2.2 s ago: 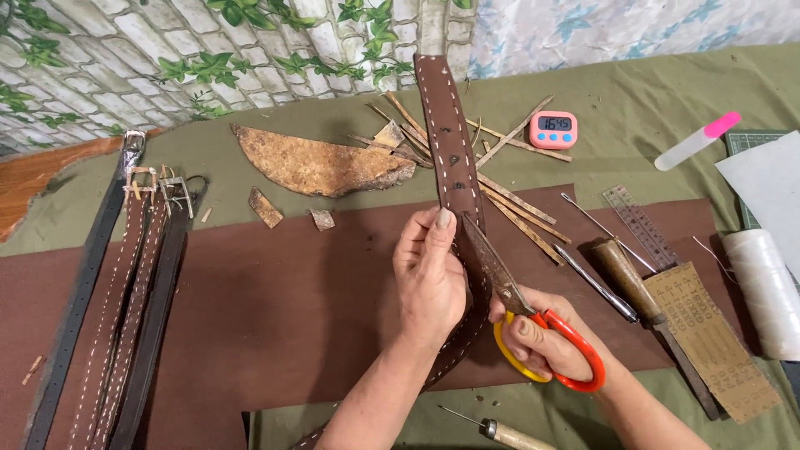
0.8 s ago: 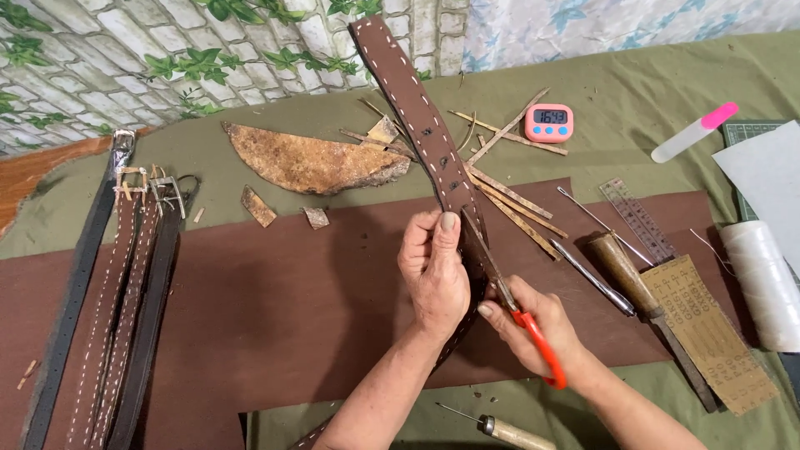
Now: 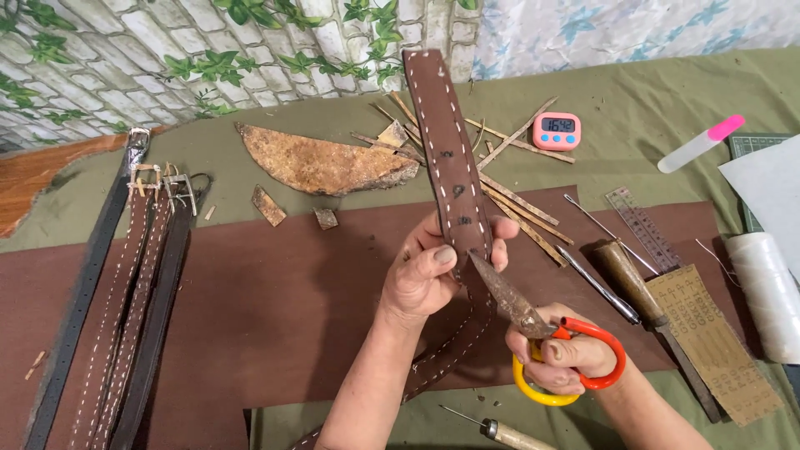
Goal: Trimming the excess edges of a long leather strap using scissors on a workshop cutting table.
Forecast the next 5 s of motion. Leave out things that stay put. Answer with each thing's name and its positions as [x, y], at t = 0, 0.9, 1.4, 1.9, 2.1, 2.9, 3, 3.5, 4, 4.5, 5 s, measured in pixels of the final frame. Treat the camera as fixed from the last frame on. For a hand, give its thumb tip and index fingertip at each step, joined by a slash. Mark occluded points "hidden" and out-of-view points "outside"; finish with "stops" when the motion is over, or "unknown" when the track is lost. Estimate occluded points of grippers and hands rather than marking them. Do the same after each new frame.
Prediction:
brown leather strap with white stitching: [479, 300] [478, 294] [478, 292] [472, 294] [468, 294] [470, 300] [469, 300] [469, 303] [456, 302] [470, 302] [476, 306]
scissors with red and yellow handles: [535, 328] [539, 321] [558, 305] [537, 323] [538, 324] [536, 335] [536, 332] [530, 334] [533, 327] [518, 326] [555, 321]
left hand: [452, 255]/[486, 231] [452, 231]/[455, 218] [445, 226]/[443, 220] [443, 228]/[434, 220] [444, 230]/[436, 223] [453, 239]/[442, 237] [450, 243]/[448, 234] [441, 242]/[442, 234] [447, 242]/[444, 230] [453, 228]/[451, 229] [456, 231]/[459, 231]
right hand: [546, 354]/[524, 363] [518, 351]/[518, 317] [529, 326]/[547, 272] [557, 351]/[498, 336] [566, 345]/[505, 346] [515, 356]/[508, 329] [551, 351]/[506, 363] [540, 359]/[494, 346] [543, 349]/[511, 366] [495, 336]/[497, 313] [525, 360]/[537, 290]

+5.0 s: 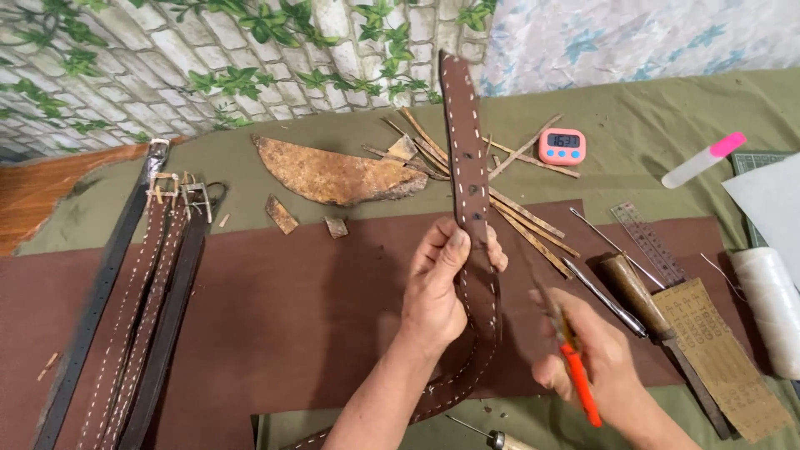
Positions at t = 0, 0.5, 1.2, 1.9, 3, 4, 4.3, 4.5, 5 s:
brown leather strap with white stitching: [482, 310] [494, 335] [488, 348] [492, 350] [496, 341] [493, 345] [489, 346] [482, 347] [478, 341]
scissors with red and yellow handles: [560, 328] [585, 298] [602, 335] [611, 329] [573, 319] [591, 328] [589, 323] [594, 316] [578, 299]
left hand: [463, 238]/[466, 237] [487, 267]/[484, 261] [480, 266]/[480, 267] [489, 270]/[483, 270] [473, 264]/[474, 263] [490, 268]/[481, 268] [492, 266]/[485, 267] [488, 267]/[485, 270] [480, 258]/[474, 262]
right hand: [530, 365]/[542, 297] [605, 315]/[600, 272] [587, 362]/[622, 315] [608, 347]/[637, 311] [605, 334]/[591, 305] [585, 371]/[595, 316] [602, 342]/[598, 310] [629, 327]/[614, 299] [614, 306]/[590, 285]

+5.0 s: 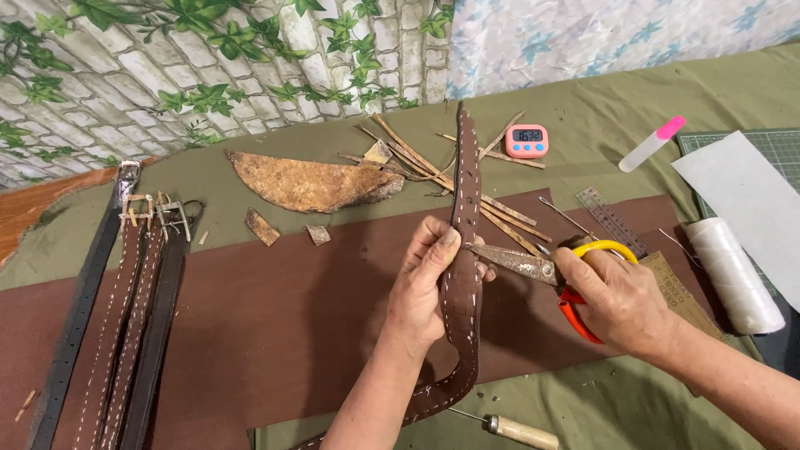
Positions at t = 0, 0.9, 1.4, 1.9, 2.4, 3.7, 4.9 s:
brown leather strap with white stitching: [460, 315] [482, 309] [466, 311] [463, 312] [442, 320] [474, 325] [462, 319]
scissors with red and yellow handles: [549, 271] [549, 299] [561, 268] [552, 260] [559, 307] [566, 283] [545, 283]
left hand: [455, 238]/[450, 242] [460, 236]/[457, 234] [481, 244]/[480, 244] [479, 242]/[469, 246] [476, 236]/[491, 219] [496, 280]/[499, 266] [498, 275]/[487, 271]
right hand: [581, 274]/[558, 256] [552, 313]/[539, 288] [604, 278]/[576, 260] [583, 274]/[566, 250] [544, 337]/[549, 336] [542, 325]/[574, 262] [526, 332]/[559, 268]

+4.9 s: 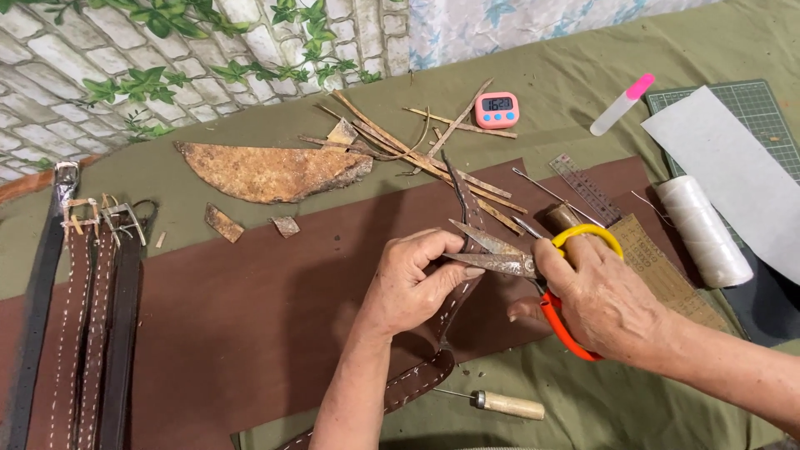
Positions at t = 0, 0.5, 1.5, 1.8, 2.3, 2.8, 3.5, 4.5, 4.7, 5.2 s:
brown leather strap with white stitching: [446, 318] [438, 317] [445, 309] [455, 308] [465, 311] [482, 303] [424, 275] [416, 269] stops
scissors with red and yellow handles: [529, 266] [521, 274] [516, 252] [562, 247] [577, 169] [569, 180] [498, 262] [462, 277] stops
left hand: [481, 267]/[469, 264] [476, 270]/[468, 262] [478, 257]/[464, 260] [480, 252]/[471, 253] [490, 267]/[483, 261] [493, 261]/[488, 264] [402, 203]/[400, 183] [395, 207]/[387, 189] [394, 205]/[393, 189] [391, 201]/[389, 187]
right hand: [513, 318]/[542, 250] [530, 295]/[537, 257] [538, 262]/[530, 243] [536, 256]/[547, 215] [513, 210]/[517, 193] [505, 218]/[519, 231] [505, 295]/[471, 276] [460, 296]/[447, 306] [458, 296]/[447, 302] [442, 290]/[451, 291]

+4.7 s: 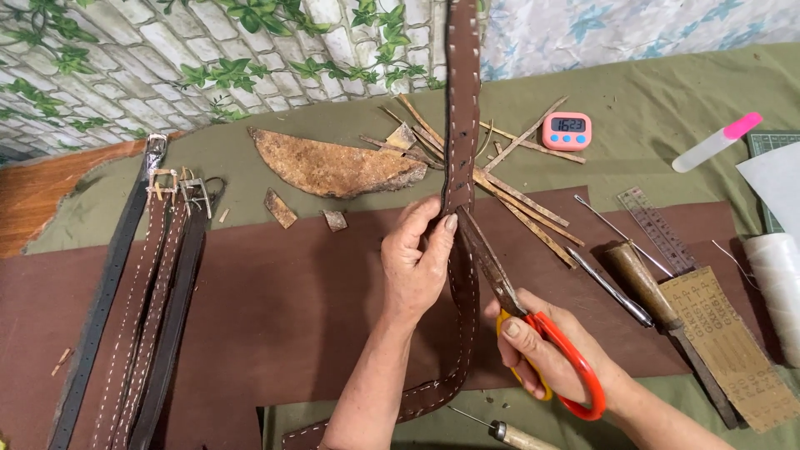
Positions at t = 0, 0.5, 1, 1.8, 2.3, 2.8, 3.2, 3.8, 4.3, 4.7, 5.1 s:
brown leather strap with white stitching: [465, 288] [465, 290] [465, 295] [524, 331] [515, 339] [521, 336] [519, 335] [523, 335] [521, 353] [520, 357] [511, 362]
scissors with red and yellow handles: [510, 301] [506, 298] [509, 296] [545, 339] [529, 335] [545, 339] [531, 340] [562, 295] [542, 289] [540, 280] [507, 273]
left hand: [451, 219]/[453, 202] [449, 215]/[449, 199] [444, 219]/[459, 198] [490, 272]/[498, 257] [483, 276]/[491, 263] [490, 278]/[497, 268] [477, 264]/[482, 264] [482, 269]/[483, 270] [472, 262]/[471, 287] [469, 259]/[473, 268] [472, 264]/[479, 268]
right hand: [503, 323]/[489, 325] [485, 311]/[494, 313] [494, 312]/[509, 315] [529, 357]/[543, 366] [529, 331]/[533, 375] [529, 347]/[548, 366] [522, 345]/[529, 385] [518, 312]/[537, 280] [515, 323]/[525, 292] [518, 300]/[518, 281] [485, 306]/[487, 283]

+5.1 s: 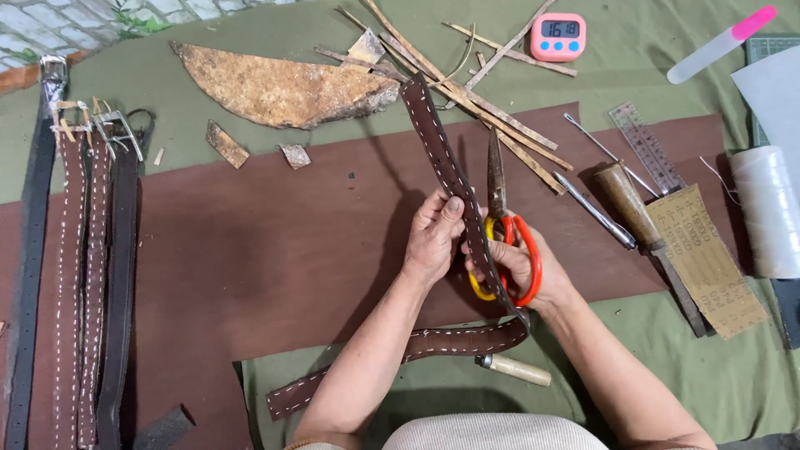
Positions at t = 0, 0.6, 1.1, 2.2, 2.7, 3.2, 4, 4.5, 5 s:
brown leather strap with white stitching: [502, 295] [518, 291] [518, 290] [522, 293] [296, 309] [345, 305] [394, 302] [406, 299] [406, 299]
scissors with red and yellow handles: [498, 204] [557, 212] [561, 204] [565, 245] [587, 272] [592, 270] [654, 308] [529, 345] [560, 319]
left hand: [458, 197]/[465, 201] [486, 220]/[478, 212] [488, 222]/[483, 210] [474, 206]/[477, 207] [122, 357]/[185, 351] [178, 235]/[208, 199] [510, 236]/[511, 232] [535, 332]/[539, 339] [550, 303]/[564, 307]
right hand: [475, 241]/[475, 216] [510, 233]/[539, 192] [510, 233]/[537, 193] [563, 286]/[576, 239] [587, 313]/[597, 273] [592, 306]/[601, 272] [652, 351]/[660, 312] [607, 397]/[604, 359] [602, 392]/[610, 300]

